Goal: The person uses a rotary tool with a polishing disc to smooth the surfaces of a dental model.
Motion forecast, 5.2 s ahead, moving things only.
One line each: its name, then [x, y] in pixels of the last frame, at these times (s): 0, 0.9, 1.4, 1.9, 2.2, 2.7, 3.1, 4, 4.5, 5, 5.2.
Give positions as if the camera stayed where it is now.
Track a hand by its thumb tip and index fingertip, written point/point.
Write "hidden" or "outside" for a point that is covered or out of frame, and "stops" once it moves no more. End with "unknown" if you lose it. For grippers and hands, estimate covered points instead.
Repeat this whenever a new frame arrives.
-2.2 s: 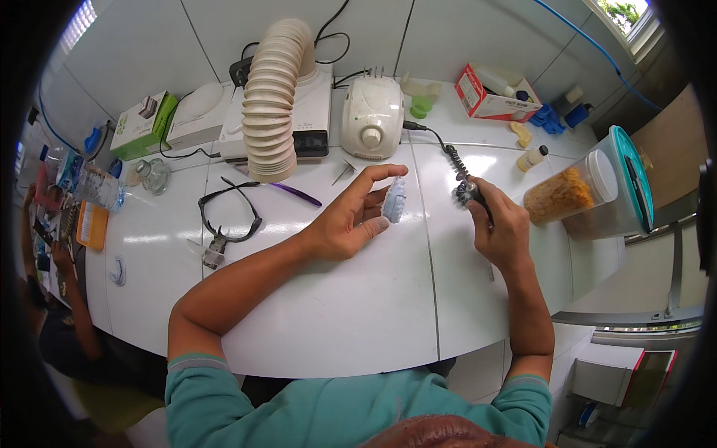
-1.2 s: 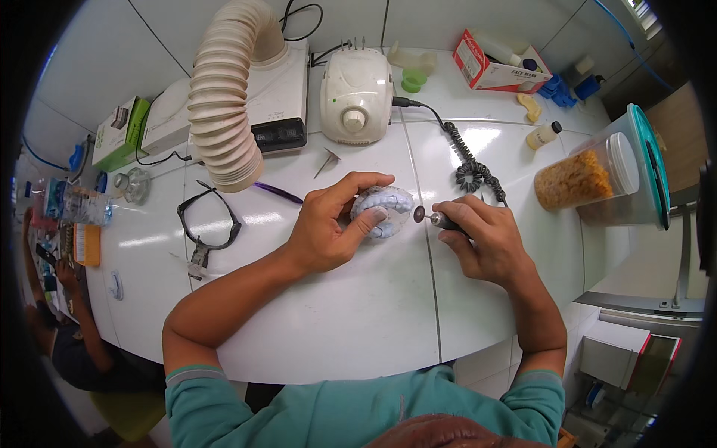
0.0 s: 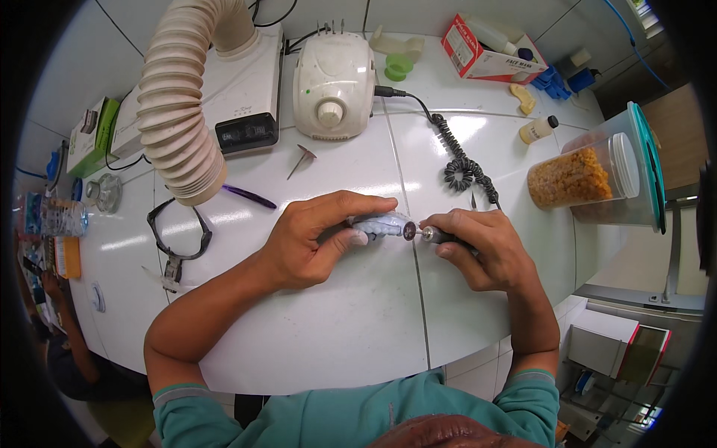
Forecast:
left hand: [353, 237]/[387, 204] [356, 232]/[386, 201] [355, 232]/[387, 202] [354, 232]/[388, 202] [357, 232]/[389, 202] [356, 233]/[390, 201] [359, 232]/[391, 202] [364, 229]/[384, 198] stops
right hand: [435, 251]/[428, 226] [432, 247]/[427, 223] [434, 246]/[426, 222] [435, 246]/[427, 222] [435, 247]/[427, 223] [434, 247]/[428, 224] [435, 246]/[427, 221] [433, 238]/[427, 209] stops

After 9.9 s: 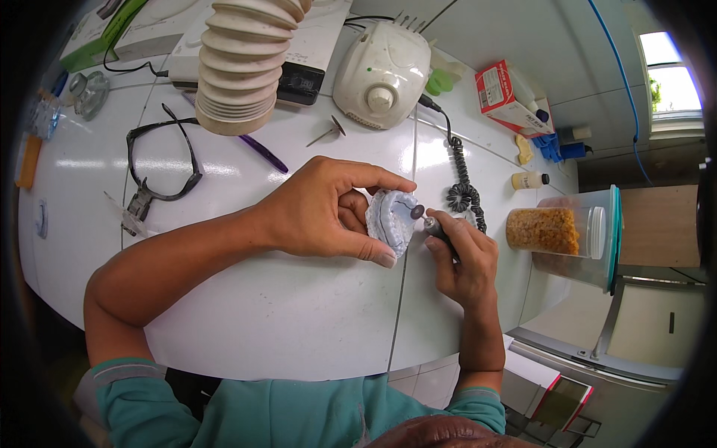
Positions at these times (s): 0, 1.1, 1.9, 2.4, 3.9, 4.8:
pale blue dental model: [391, 222] [392, 222] [382, 201] [392, 214] [354, 179] [340, 175]
corded rotary handpiece with polishing disc: [441, 233] [443, 232] [449, 231] [434, 235] [451, 221] [446, 224]
left hand: [379, 262]/[404, 190] [378, 262]/[403, 191] [369, 233]/[391, 165] [378, 254]/[411, 176] [336, 134]/[377, 157] [318, 131]/[368, 145]
right hand: [426, 238]/[431, 210] [428, 235]/[433, 208] [433, 233]/[441, 209] [421, 236]/[428, 209] [440, 224]/[451, 200] [435, 231]/[445, 207]

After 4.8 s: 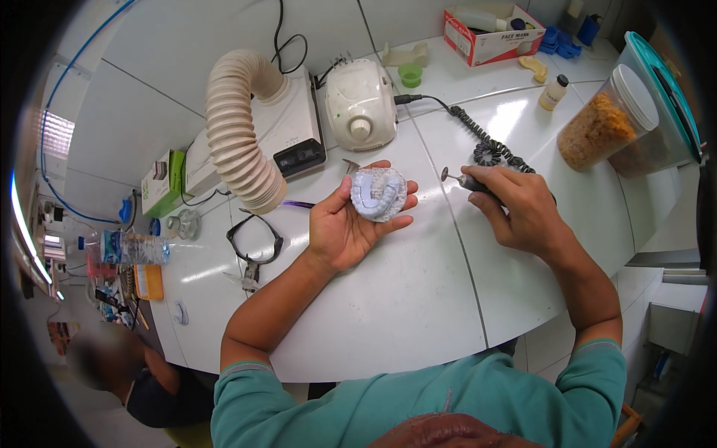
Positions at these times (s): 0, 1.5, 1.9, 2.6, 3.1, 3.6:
pale blue dental model: [379, 194] [379, 192] [385, 199] [398, 202] [400, 211] [404, 218]
corded rotary handpiece with polishing disc: [479, 187] [481, 186] [481, 184] [487, 187] [469, 208] [449, 225]
left hand: [344, 173]/[386, 160] [334, 197]/[380, 181] [353, 206]/[379, 182] [414, 252]/[395, 161] [406, 249]/[401, 177] [414, 250]/[407, 191]
right hand: [474, 198]/[469, 173] [474, 195]/[469, 171] [476, 194]/[470, 172] [478, 196]/[472, 172] [471, 220]/[460, 192] [457, 241]/[440, 207]

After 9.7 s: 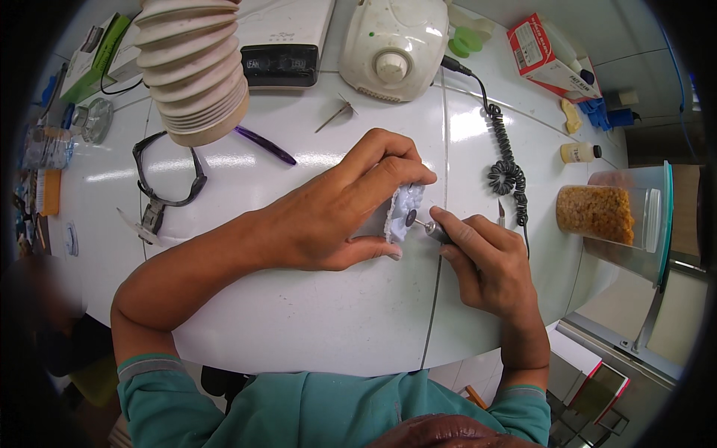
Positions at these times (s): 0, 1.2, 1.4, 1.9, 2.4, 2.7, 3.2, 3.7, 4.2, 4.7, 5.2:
pale blue dental model: hidden [377, 148] [380, 137] [382, 130] [402, 188] [406, 201] [409, 210] [412, 211] stops
corded rotary handpiece with polishing disc: hidden [506, 88] [477, 69] [473, 68] [524, 130] [469, 219] [457, 222] stops

